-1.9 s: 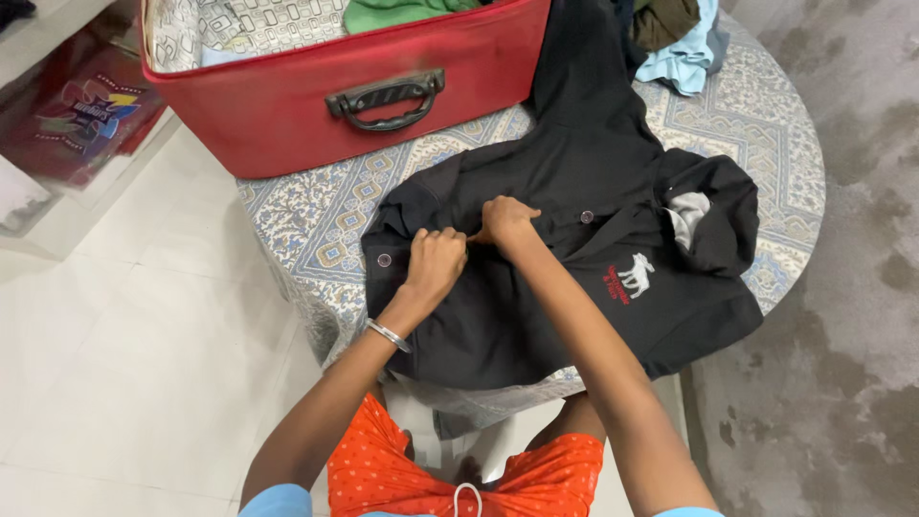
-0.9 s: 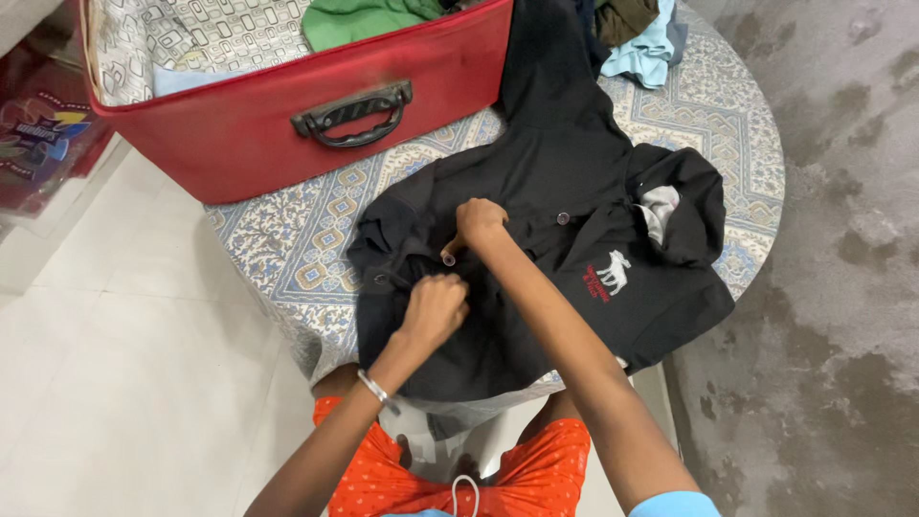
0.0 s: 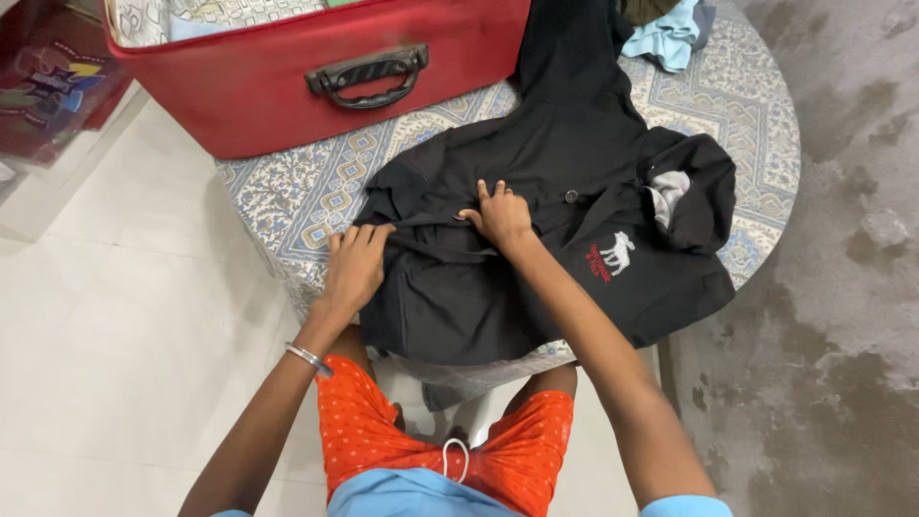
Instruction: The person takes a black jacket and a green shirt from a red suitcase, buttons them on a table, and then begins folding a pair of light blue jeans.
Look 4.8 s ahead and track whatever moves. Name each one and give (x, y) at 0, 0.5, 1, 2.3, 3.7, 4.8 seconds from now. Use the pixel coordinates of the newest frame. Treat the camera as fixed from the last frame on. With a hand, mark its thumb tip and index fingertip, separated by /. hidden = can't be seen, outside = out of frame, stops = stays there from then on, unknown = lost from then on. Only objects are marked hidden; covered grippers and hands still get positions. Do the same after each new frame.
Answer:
left hand: (374, 251)/(388, 227) (379, 252)/(372, 245) (376, 267)/(371, 248) (383, 270)/(373, 265) (376, 262)/(379, 249) (384, 226)/(382, 217)
right hand: (461, 214)/(482, 180) (461, 216)/(481, 181) (461, 216)/(481, 183) (459, 218)/(482, 188) (463, 217)/(483, 189) (676, 183)/(661, 185)

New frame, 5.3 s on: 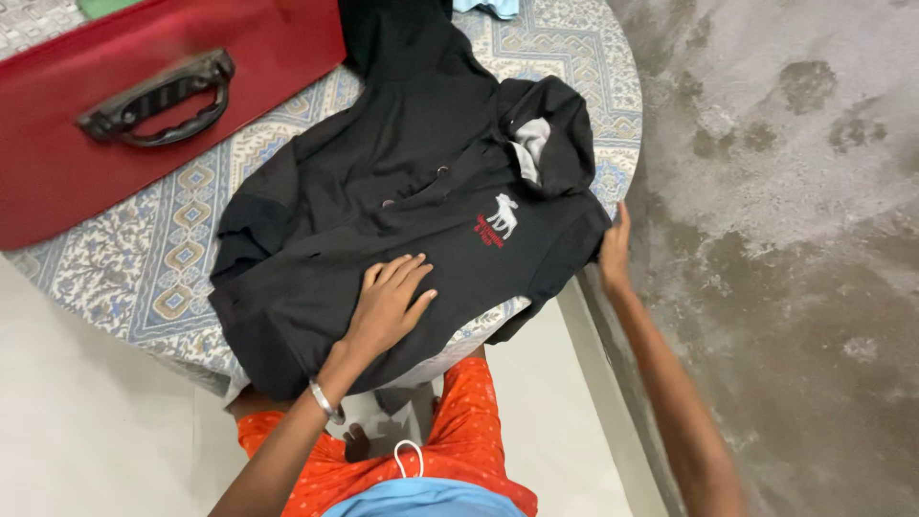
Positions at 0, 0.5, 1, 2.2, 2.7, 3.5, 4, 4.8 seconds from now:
black hooded jacket: (414, 215) (413, 204) (410, 205) (411, 208) (399, 210) (382, 209) (408, 203) (408, 190)
left hand: (431, 294)/(427, 265) (430, 287)/(428, 261) (430, 293)/(426, 266) (424, 365)/(419, 334) (328, 319)/(316, 306) (282, 325)/(282, 315) (319, 73)/(327, 70) outside
right hand: (610, 225)/(621, 202) (564, 338)/(560, 340) (574, 375)/(564, 371) (527, 319)/(522, 318) (562, 288)/(563, 277) (390, 240)/(400, 202) (387, 236)/(398, 198) (390, 247)/(399, 206)

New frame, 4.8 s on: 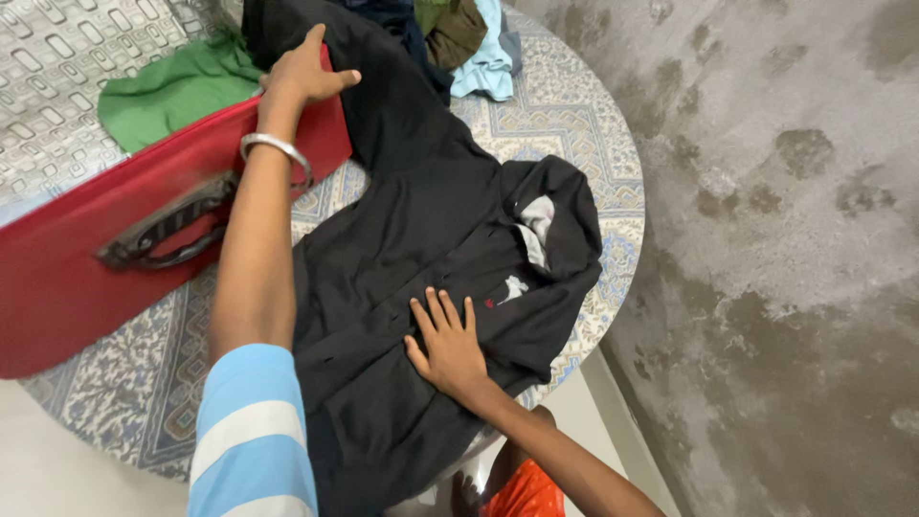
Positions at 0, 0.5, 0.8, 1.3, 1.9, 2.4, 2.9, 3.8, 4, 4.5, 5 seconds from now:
black hooded jacket: (424, 280) (426, 273) (431, 276) (417, 294) (429, 313) (428, 312) (414, 311) (413, 330) (416, 317) stops
left hand: (355, 82)/(314, 26) outside (343, 16)/(297, 3) (451, 318)/(417, 270) (308, 274)/(209, 264) (435, 392)/(434, 361) (472, 380)/(473, 369) (478, 452)/(490, 426) (417, 288)/(409, 271) (319, 381)/(314, 367) (294, 453)/(267, 431)
right hand: (408, 341)/(416, 299) (409, 336)/(417, 294) (411, 337)/(419, 295) (423, 356)/(427, 316) (406, 341)/(434, 291) (420, 362)/(419, 337) (420, 361)/(417, 343) (416, 347)/(420, 307) (409, 344)/(415, 305) (399, 355)/(410, 311) (404, 350)/(419, 313)

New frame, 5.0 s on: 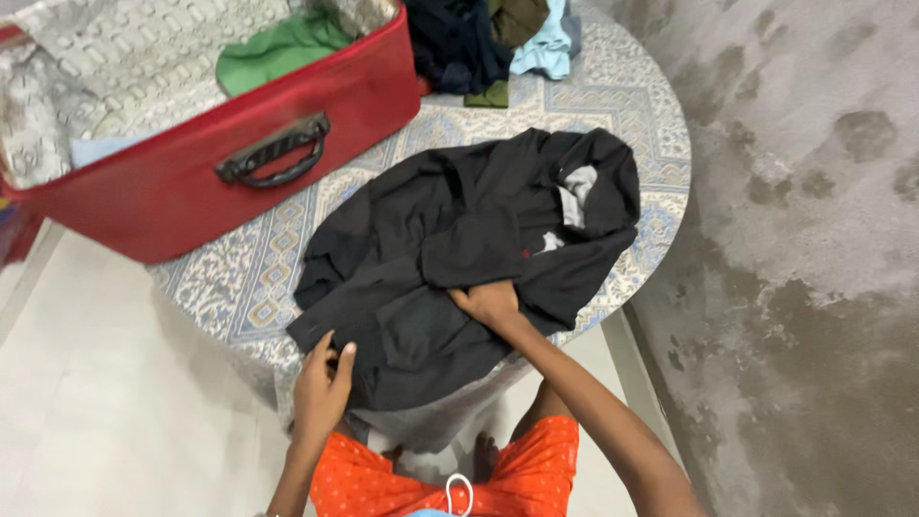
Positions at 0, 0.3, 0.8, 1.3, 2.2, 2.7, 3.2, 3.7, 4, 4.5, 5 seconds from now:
black hooded jacket: (459, 256) (463, 259) (462, 257) (477, 222) (492, 227) (442, 201) (396, 192) (477, 260) (503, 212) (468, 19) (464, 14)
left hand: (353, 351)/(331, 333) (360, 355)/(331, 335) (368, 389)/(304, 364) (371, 282)/(366, 268) (425, 237)/(380, 198) (392, 194)/(395, 202) (370, 174)/(406, 200) (375, 219)/(384, 248) (394, 199)/(443, 227) outside (467, 187)/(428, 180)
right hand: (447, 289)/(462, 262) (447, 290)/(464, 261) (503, 377)/(490, 312) (535, 277)/(527, 264) (572, 191)/(601, 174) (423, 153)/(426, 105) (411, 115)/(403, 34) (499, 198)/(476, 212) (525, 154)/(503, 170) outside (500, 166)/(510, 135)

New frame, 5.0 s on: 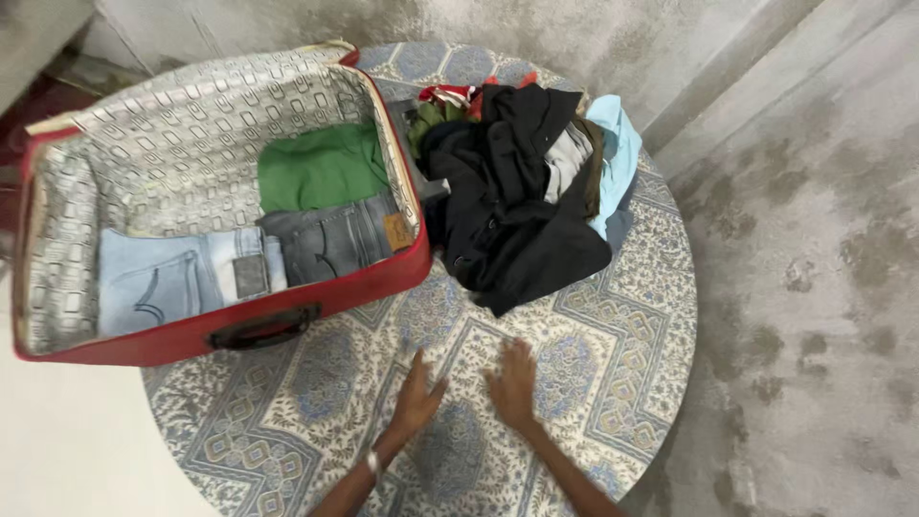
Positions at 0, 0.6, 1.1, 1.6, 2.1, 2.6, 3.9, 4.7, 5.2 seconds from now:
green shirt: (322, 168) (322, 168) (322, 168) (322, 168) (322, 168) (322, 168) (312, 154) (181, 160) (242, 323)
left hand: (446, 381)/(417, 348) (424, 435)/(406, 403) (324, 439)/(367, 406) (281, 452)/(309, 396) (185, 399)/(230, 340) (136, 271)/(188, 238) (300, 183)/(293, 189) (183, 146)/(179, 136) (258, 313)/(276, 271)
right hand: (486, 367)/(508, 338) (455, 419)/(469, 385) (450, 425)/(466, 389) (449, 424)/(470, 390) (377, 440)/(417, 402) (343, 457)/(410, 397) (356, 447)/(414, 402) (328, 467)/(405, 412) (391, 436)/(432, 409)

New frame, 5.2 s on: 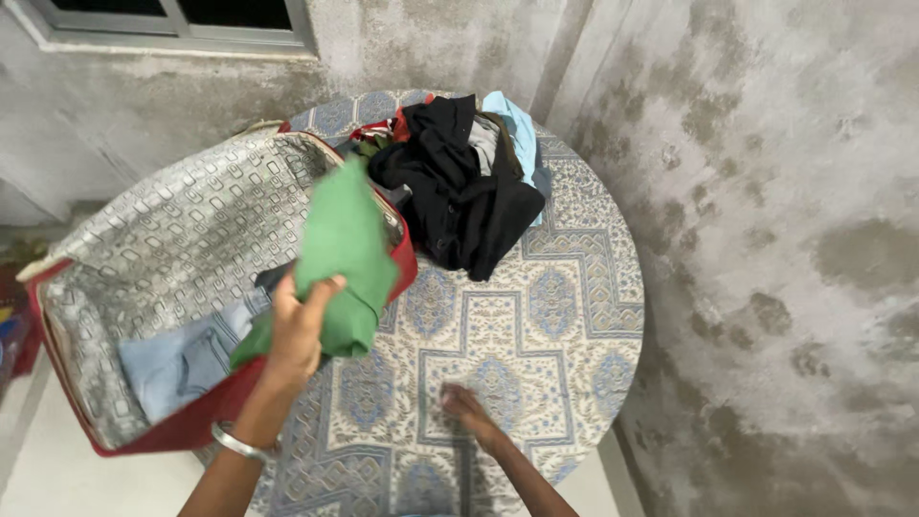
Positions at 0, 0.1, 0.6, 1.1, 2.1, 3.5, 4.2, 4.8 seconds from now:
green shirt: (342, 270) (391, 293) (486, 432) (599, 282) (475, 370) (433, 400) (431, 416) (430, 417)
left hand: (336, 282)/(331, 258) (375, 309)/(370, 286) (551, 511)/(553, 479) (494, 300)/(534, 295) (476, 422)/(457, 378) (307, 401)/(325, 373) (358, 423)/(332, 401) (367, 424)/(317, 419)
right hand: (443, 398)/(463, 375) (484, 376)/(462, 375) (562, 352)/(530, 346) (697, 295)/(679, 276) (480, 389)/(499, 351) (528, 389)/(524, 372) (507, 394)/(510, 388) (526, 395)/(530, 403)

